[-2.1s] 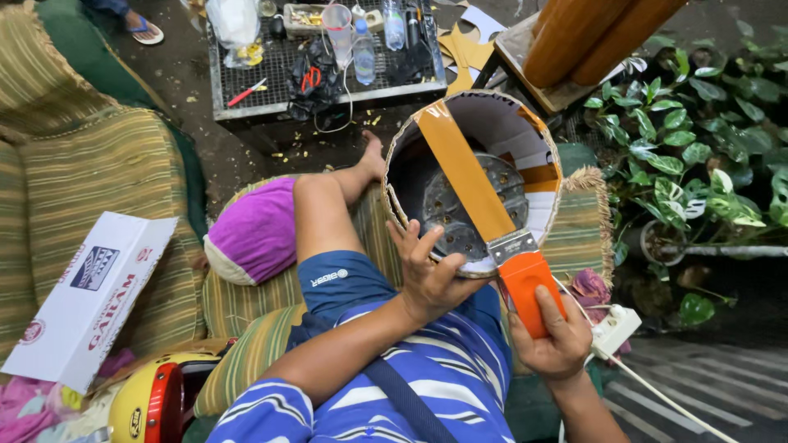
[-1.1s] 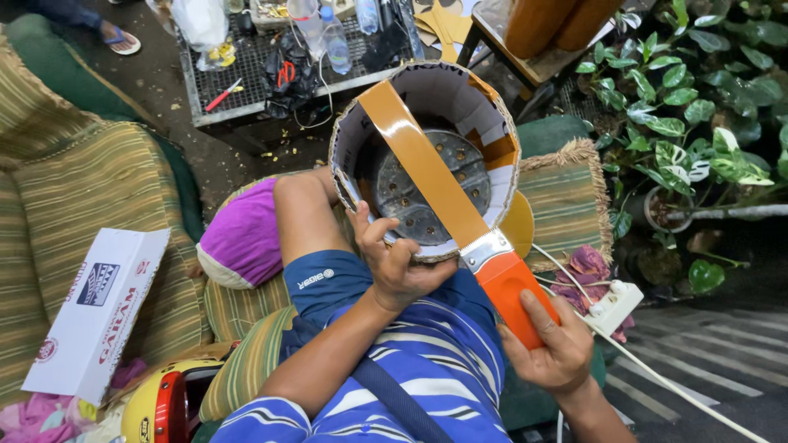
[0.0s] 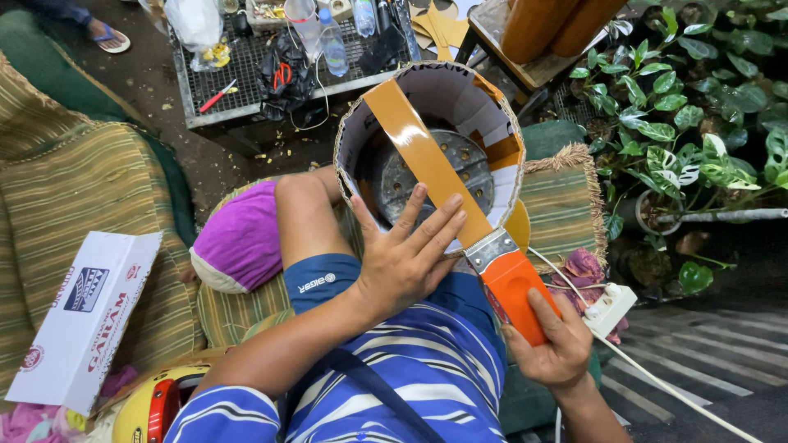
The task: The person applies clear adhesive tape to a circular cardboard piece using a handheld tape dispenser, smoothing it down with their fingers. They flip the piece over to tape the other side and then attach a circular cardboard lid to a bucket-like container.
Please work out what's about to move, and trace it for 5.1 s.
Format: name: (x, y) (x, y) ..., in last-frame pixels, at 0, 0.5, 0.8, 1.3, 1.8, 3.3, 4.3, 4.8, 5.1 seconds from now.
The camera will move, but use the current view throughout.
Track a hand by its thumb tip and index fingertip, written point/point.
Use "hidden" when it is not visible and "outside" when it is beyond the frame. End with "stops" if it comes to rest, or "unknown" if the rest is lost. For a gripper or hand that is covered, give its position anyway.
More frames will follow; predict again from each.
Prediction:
tape-wrapped cardboard cylinder container: (430, 158) (420, 151) (417, 150) (411, 157) (421, 161) (428, 223) (433, 210) stops
orange tape dispenser: (515, 288) (492, 272) (484, 271) (492, 278) (514, 268) (435, 67) (540, 304) (478, 346) (457, 342)
left hand: (456, 253)/(460, 212) (441, 253)/(473, 232) (434, 251)/(468, 231) (475, 237)/(471, 221) (469, 266)/(495, 233) (328, 259)/(330, 221) (490, 275)/(508, 245) (434, 306)/(447, 301) (418, 291)/(427, 290)
right hand: (508, 325)/(533, 287) (478, 301)/(509, 280) (471, 294)/(499, 277) (483, 302)/(497, 270) (507, 287)/(518, 258) (440, 99)/(448, 78) (522, 348)/(541, 346) (477, 389)/(480, 380) (465, 382)/(464, 366)

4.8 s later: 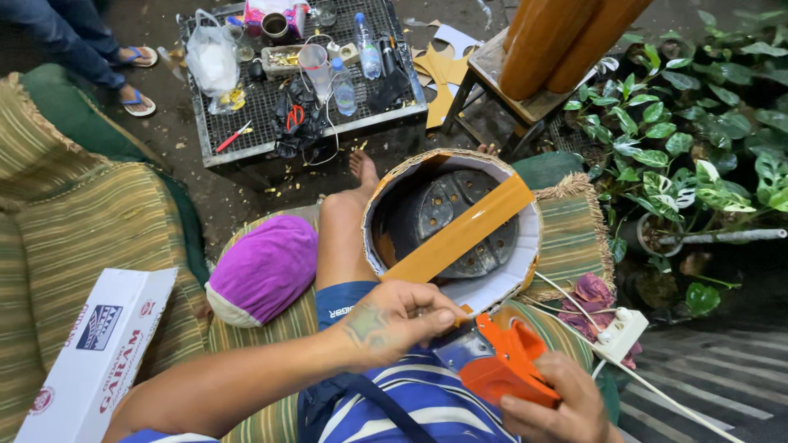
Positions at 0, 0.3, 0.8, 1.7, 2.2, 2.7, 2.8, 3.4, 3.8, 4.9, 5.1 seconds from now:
tape-wrapped cardboard cylinder container: (452, 234) (452, 234) (452, 234) (449, 235) (457, 253) (465, 238) (468, 234) (480, 228) (482, 228) (455, 201) (454, 200)
orange tape dispenser: (499, 362) (476, 359) (489, 326) (455, 250) (463, 269) (505, 285) (519, 298) (533, 316) (534, 314) (542, 322) (540, 323)
left hand: (456, 323)/(467, 318) (439, 309)/(446, 309) (399, 174)/(397, 184) (405, 163)/(402, 160) (452, 145)/(439, 161) (462, 133)/(436, 169) (461, 131)/(434, 168) (449, 326)/(493, 246) (440, 339)/(494, 249) (411, 282)/(466, 210) (410, 282)/(467, 210)
right hand: (500, 405)/(504, 395) (486, 400)/(486, 383) (492, 373)/(489, 342) (450, 295)/(460, 253) (457, 312)/(463, 268) (505, 335)/(509, 292) (519, 347)/(523, 309) (534, 360)/(539, 326) (535, 359)/(540, 320) (545, 368)/(553, 334) (543, 368)/(552, 334)

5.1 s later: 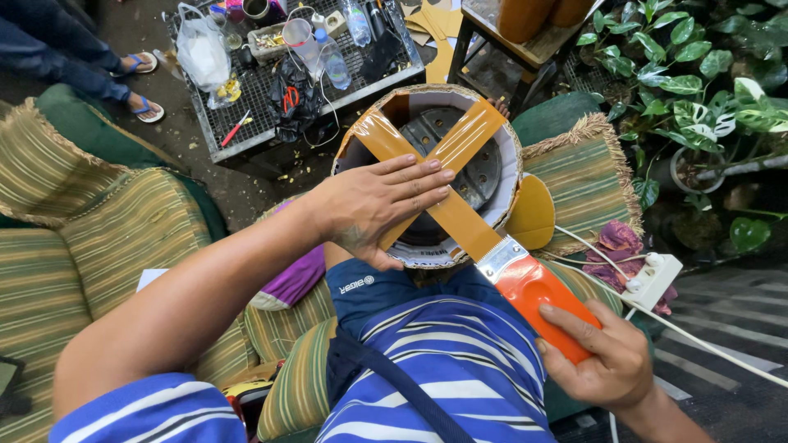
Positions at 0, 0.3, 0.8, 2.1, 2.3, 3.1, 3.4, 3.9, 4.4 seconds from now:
tape-wrapped cardboard cylinder container: (427, 176) (436, 177) (421, 183) (418, 171) (415, 167) (408, 146) (416, 133) (433, 152) (439, 158)
orange tape dispenser: (537, 295) (550, 302) (539, 308) (507, 270) (504, 267) (504, 250) (508, 237) (629, 191) (614, 206)
left hand: (396, 266)/(447, 184) (407, 260)/(451, 230) (464, 259)/(445, 260) (444, 262)/(459, 238) (467, 268)/(476, 235) (472, 205)/(468, 186) (473, 195)/(472, 180) (471, 227)/(483, 210) (478, 256)/(446, 226)
right hand: (543, 342)/(549, 307) (555, 349)/(563, 312) (544, 355)/(549, 320) (506, 301)/(512, 280) (496, 289)/(506, 272) (506, 285)/(503, 245) (517, 252)/(519, 228) (613, 206)/(645, 172) (518, 230)/(585, 180)

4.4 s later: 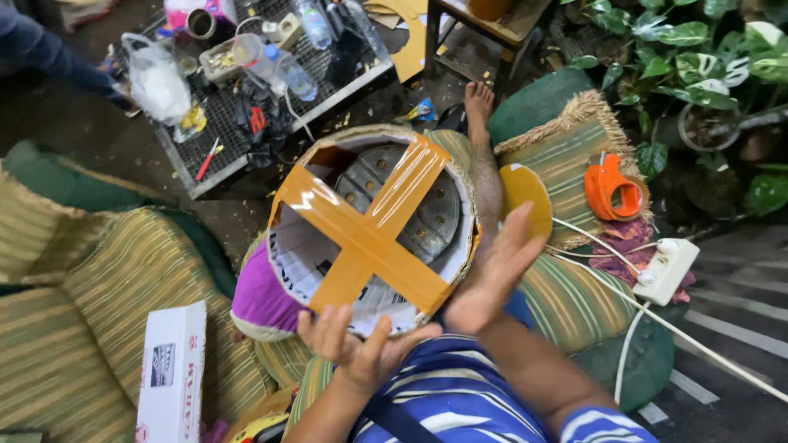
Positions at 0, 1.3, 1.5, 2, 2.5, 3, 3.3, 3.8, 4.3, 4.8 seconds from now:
tape-wrapped cardboard cylinder container: (373, 231) (345, 313) (346, 316) (336, 285) (334, 285) (332, 294) (323, 294) (347, 330) (340, 342) (350, 345)
round yellow cardboard lid: (526, 197) (436, 219) (415, 225) (393, 191) (395, 185) (391, 201) (382, 217) (403, 289) (422, 299) (434, 297)
left hand: (433, 332)/(385, 320) (352, 397)/(270, 359) (322, 359)/(263, 318) (254, 291)/(242, 258) (245, 266)/(243, 241) (241, 284)/(233, 257) (264, 321)/(224, 282) (280, 376)/(252, 337) (278, 384)/(260, 350) (287, 389)/(270, 356)
right hand: (469, 303)/(537, 238) (471, 254)/(483, 221) (434, 271)/(445, 220) (420, 269)/(421, 221) (412, 276)/(417, 240) (396, 326)/(412, 262) (409, 313)/(421, 253) (437, 315)/(439, 301) (452, 343)/(448, 324) (453, 353)/(458, 319)

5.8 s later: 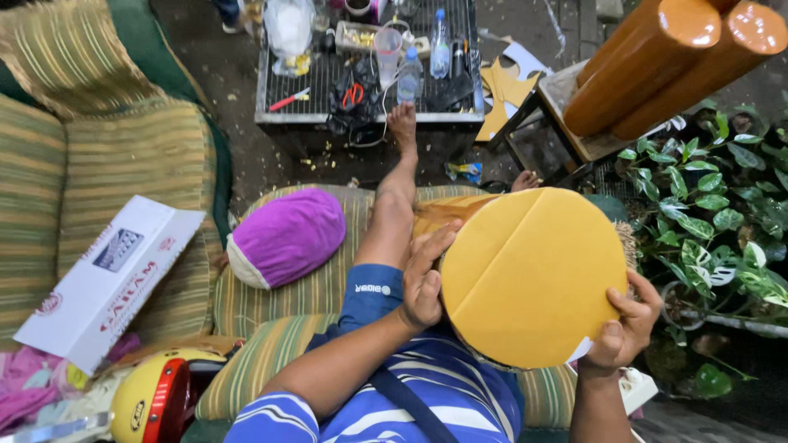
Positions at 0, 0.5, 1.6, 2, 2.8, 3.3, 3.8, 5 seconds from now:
tape-wrapped cardboard cylinder container: (507, 268) (505, 263) (516, 260) (525, 258) (530, 265) (532, 263) (529, 266) (533, 275)
round yellow cardboard lid: (533, 278) (533, 265) (525, 244) (535, 246) (537, 257) (542, 252) (541, 257) (544, 270)
left hand: (436, 274)/(453, 236) (442, 256)/(453, 218) (435, 217)/(443, 185) (442, 210)/(450, 189) (462, 213)/(463, 187) (462, 224)/(462, 194) (473, 212)/(472, 190) (452, 233)/(470, 198)
right hand: (611, 322)/(608, 294) (586, 317)/(609, 297) (537, 347)/(609, 286) (551, 346)/(623, 285) (586, 336)/(615, 295) (569, 339)/(604, 307) (575, 328)/(600, 306) (570, 347)/(601, 322)

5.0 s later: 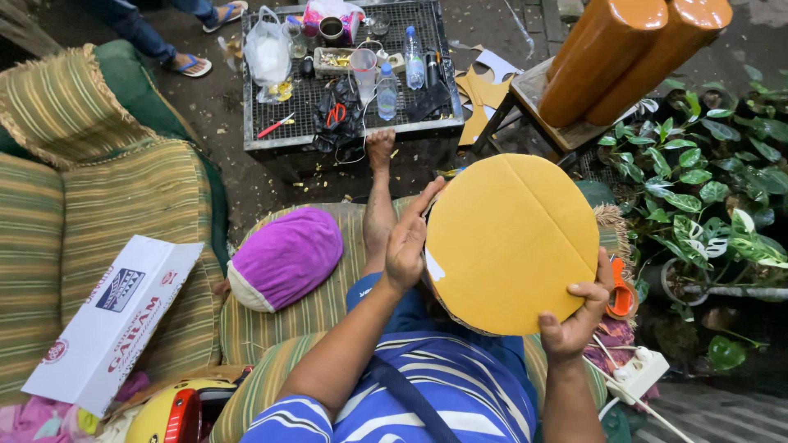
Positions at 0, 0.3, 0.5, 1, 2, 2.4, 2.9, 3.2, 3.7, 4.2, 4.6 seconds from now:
tape-wrapped cardboard cylinder container: (502, 250) (501, 251) (497, 250) (487, 247) (501, 247) (505, 248) (489, 253) (474, 254) (510, 255) (493, 259) (506, 250)
round yellow cardboard lid: (512, 244) (509, 244) (512, 243) (510, 244) (513, 249) (516, 248) (525, 248) (554, 243) (533, 246) (562, 242) (519, 244)
left hand: (422, 220)/(436, 186) (420, 222)/(434, 191) (409, 248)/(419, 206) (438, 275)/(420, 225) (435, 245)/(428, 214) (428, 245)/(426, 212) (432, 251)/(423, 218) (437, 250)/(432, 221) (434, 245)/(435, 218) (435, 252)/(429, 217) (443, 264)/(431, 218)
right hand: (545, 312)/(572, 285) (536, 320)/(567, 287) (537, 320)/(570, 288) (536, 330)/(562, 301) (570, 295)/(583, 282) (574, 288)/(584, 282) (576, 281)/(602, 253) (612, 284)/(629, 276) (597, 313)/(591, 307) (620, 296)/(646, 261) (572, 275)/(615, 231)

